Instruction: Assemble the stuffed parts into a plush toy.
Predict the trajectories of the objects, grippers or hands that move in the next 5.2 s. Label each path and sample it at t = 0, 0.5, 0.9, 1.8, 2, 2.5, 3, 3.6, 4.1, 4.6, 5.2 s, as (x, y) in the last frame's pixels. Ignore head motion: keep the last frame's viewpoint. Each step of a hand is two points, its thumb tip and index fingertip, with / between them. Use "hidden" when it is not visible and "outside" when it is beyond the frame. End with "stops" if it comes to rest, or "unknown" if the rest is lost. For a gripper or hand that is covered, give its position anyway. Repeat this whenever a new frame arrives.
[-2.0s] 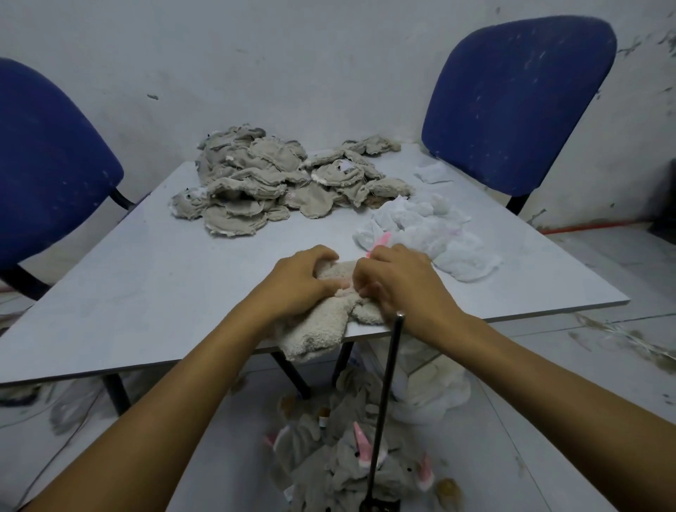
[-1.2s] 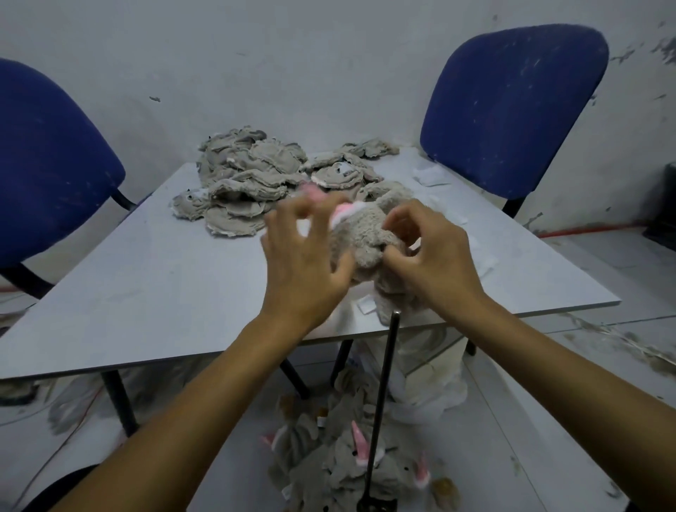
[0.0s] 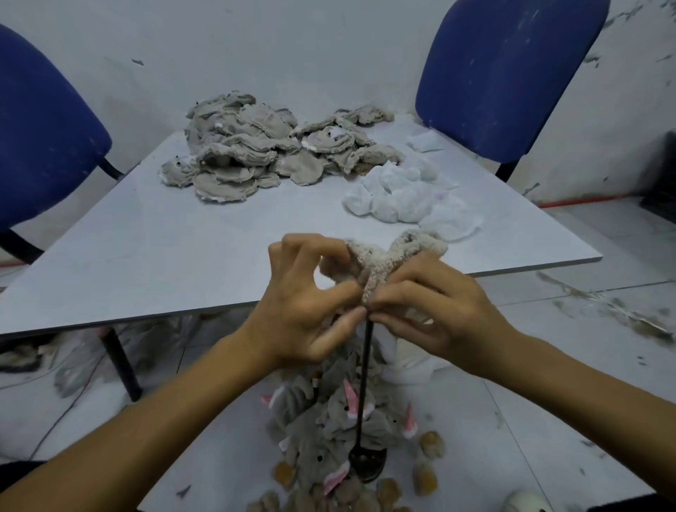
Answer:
gray plush elephant with pink hat: (380, 272) (377, 278) (374, 290) (374, 304) (370, 308) (370, 292) (367, 292) (375, 315) (375, 309) (350, 292) (358, 310)
left hand: (357, 294)/(347, 289) (357, 292)/(348, 268) (378, 284)/(377, 268) (380, 297)/(370, 308) (375, 313)/(372, 310) (370, 276)/(375, 243) (371, 285)/(363, 267) (357, 318)/(342, 305) (382, 315)/(387, 292) (361, 299)/(365, 269) (363, 311)/(337, 303)
right hand: (375, 301)/(378, 290) (393, 272)/(396, 251) (383, 291)/(399, 281) (375, 308)/(391, 313) (377, 318)/(381, 316) (373, 280)/(380, 252) (378, 300)/(381, 271) (367, 304)/(371, 270) (373, 344)/(376, 326) (377, 297)/(379, 275) (373, 312)/(388, 309)

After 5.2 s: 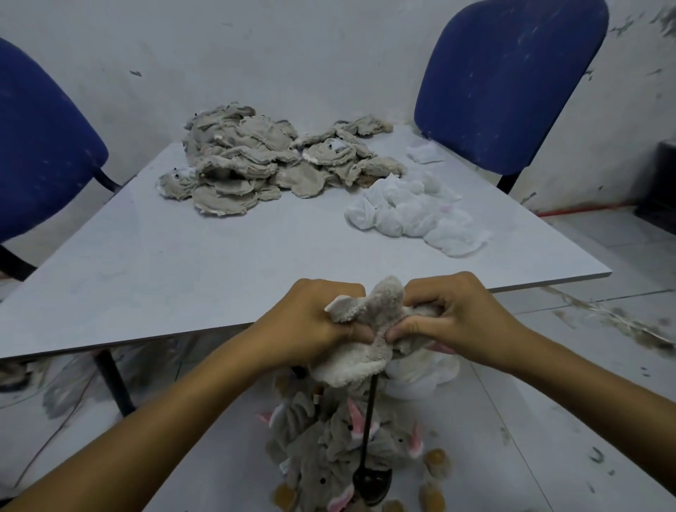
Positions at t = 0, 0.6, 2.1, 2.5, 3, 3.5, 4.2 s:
gray plush elephant with pink hat: (368, 333) (351, 272) (334, 295) (333, 289) stops
white filling pouch: (362, 214) (362, 214) (357, 240) (349, 254) (354, 249) (346, 256) (334, 255)
left hand: (372, 333)/(345, 324) (328, 260)/(338, 248) (332, 255)/(340, 256) (325, 250)/(329, 237) (326, 247)/(331, 242) (324, 245)/(325, 237) (318, 251)/(324, 242)
right hand: (384, 336)/(399, 332) (387, 263)/(370, 247) (343, 248)/(346, 230) (341, 262)/(341, 250) (340, 243)/(349, 235) (336, 261)/(329, 245) (330, 259)/(339, 273)

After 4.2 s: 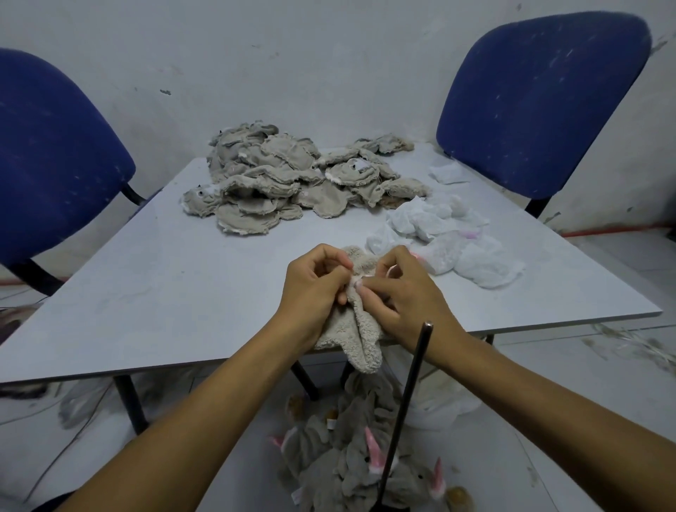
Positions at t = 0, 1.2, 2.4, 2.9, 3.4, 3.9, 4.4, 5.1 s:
gray plush elephant with pink hat: (357, 317) (360, 317) (379, 302) (382, 306) (381, 296) (374, 286) (376, 297) (385, 312)
left hand: (343, 277)/(351, 269) (344, 267)/(356, 264) (376, 279)/(393, 250) (381, 302)/(405, 256) (380, 281)/(393, 238) (374, 265)/(374, 217) (367, 271)/(355, 254) (352, 305)/(351, 281)
right hand: (357, 287)/(365, 301) (382, 293)/(367, 270) (386, 278)/(375, 260) (393, 271)/(384, 251) (387, 263)/(377, 232) (387, 268)/(382, 194) (378, 283)/(389, 184) (398, 299)/(413, 289)

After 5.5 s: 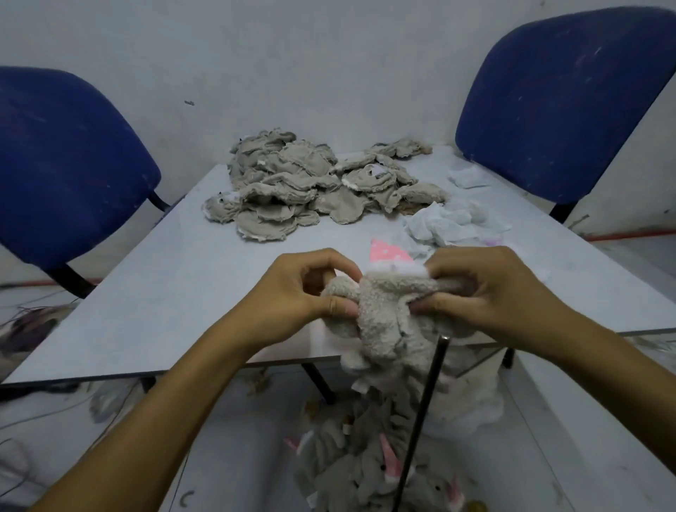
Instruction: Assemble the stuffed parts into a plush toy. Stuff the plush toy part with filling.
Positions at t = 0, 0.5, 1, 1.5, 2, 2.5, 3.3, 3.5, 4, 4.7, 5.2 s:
gray plush elephant with pink hat: (391, 322) (399, 341) (390, 345) (397, 345) hidden hidden hidden hidden hidden hidden hidden
bunch of gray inside-out plush shells: (298, 185) (298, 185) (298, 185) (298, 185) (298, 185) (304, 187) (295, 223) (294, 224) (292, 217) stops
small tan plush piece: hidden hidden hidden hidden hidden hidden (369, 259) (376, 274) (353, 241) (391, 291) (398, 268)
left hand: (359, 316)/(361, 288) (375, 353)/(374, 329) (368, 323)/(374, 313) (368, 333)/(368, 324) (364, 265)/(367, 232) (359, 219)/(348, 196) (354, 275)/(361, 234) (360, 287)/(370, 254) (338, 247)/(347, 234) (387, 275)/(387, 277) (399, 267)/(391, 264)
right hand: (411, 313)/(423, 301) (419, 305)/(421, 295) (420, 329)/(415, 331) (429, 335)/(411, 303) (364, 259)/(354, 242) (366, 211)/(370, 181) (383, 242)/(390, 228) (385, 248)/(388, 225) (364, 260)/(359, 225) (387, 305)/(390, 294) (406, 264)/(415, 263)

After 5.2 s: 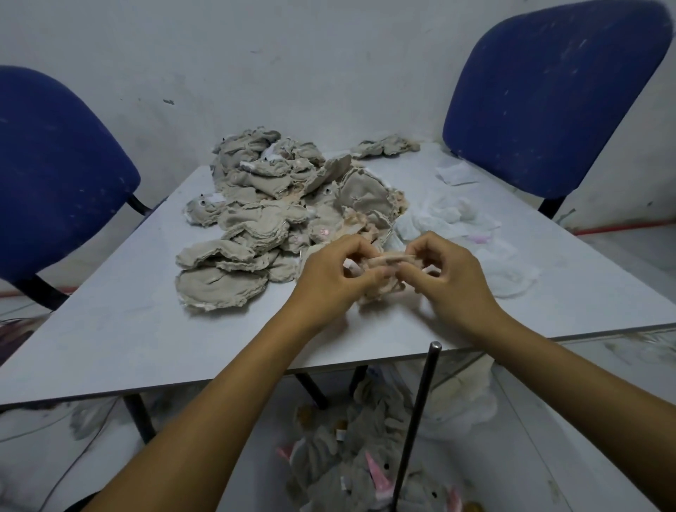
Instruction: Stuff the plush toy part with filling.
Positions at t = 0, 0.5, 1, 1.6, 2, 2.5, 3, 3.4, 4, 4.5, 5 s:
small tan plush piece: (387, 270) (375, 378) hidden hidden hidden hidden hidden hidden hidden hidden hidden
small tan plush piece: hidden (392, 255) (389, 258) (385, 265) (396, 287) (395, 364) hidden hidden hidden hidden hidden
small tan plush piece: hidden hidden hidden hidden hidden (362, 236) (362, 253) (364, 243) (374, 274) (377, 254) (346, 406)
left hand: (388, 269)/(379, 267) (383, 249)/(372, 254) (388, 244)/(380, 262) (386, 264)/(380, 248) (371, 289)/(382, 284) (381, 270)/(394, 284) (352, 271)/(363, 252) (359, 268)/(364, 227) (370, 250)/(365, 266) (362, 255)/(352, 259) (358, 248)/(374, 248)
right hand: (394, 266)/(404, 265) (386, 265)/(393, 264) (395, 249)/(403, 253) (397, 262)/(412, 262) (402, 249)/(387, 236) (378, 247)/(355, 223) (373, 253)/(370, 252) (375, 243)/(376, 238) (366, 289)/(376, 293) (387, 266)/(400, 265) (396, 261)/(380, 243)

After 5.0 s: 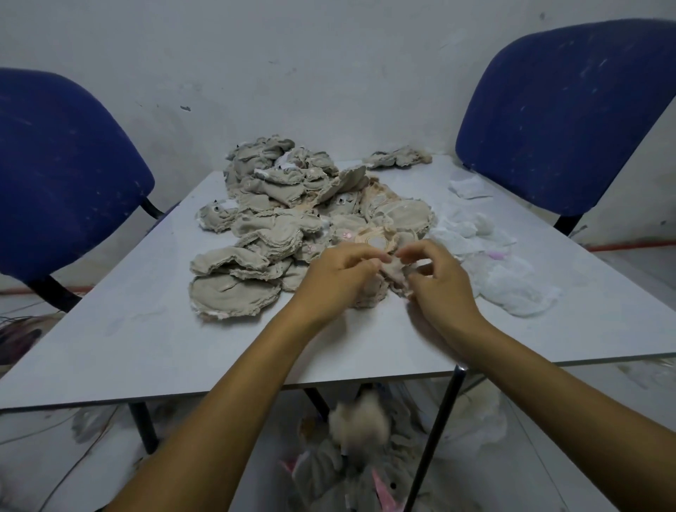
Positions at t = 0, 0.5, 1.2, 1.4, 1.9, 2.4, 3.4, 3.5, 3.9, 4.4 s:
small tan plush piece: (394, 272) (394, 257) (384, 276) (382, 272) (387, 284) (399, 272) hidden hidden hidden hidden
gray inside-out plush shell: hidden (372, 301) (372, 301) (372, 301) (372, 301) (372, 301) (394, 275) (389, 274) (406, 245) (372, 316)
left hand: (374, 260)/(390, 261) (379, 240)/(384, 234) (380, 285)/(375, 273) (363, 278)/(368, 268) (373, 273)/(376, 267) (387, 264)/(384, 262) (381, 278)/(383, 291) (370, 287)/(370, 292) (362, 240)/(358, 247) (355, 269)/(341, 242)
right hand: (411, 275)/(396, 256) (411, 267)/(401, 242) (384, 283)/(385, 255) (393, 282)/(383, 244) (375, 299)/(376, 280) (390, 269)/(409, 269) (403, 282)/(404, 264) (414, 272)/(415, 284) (416, 257)/(399, 240) (391, 277)/(370, 265)

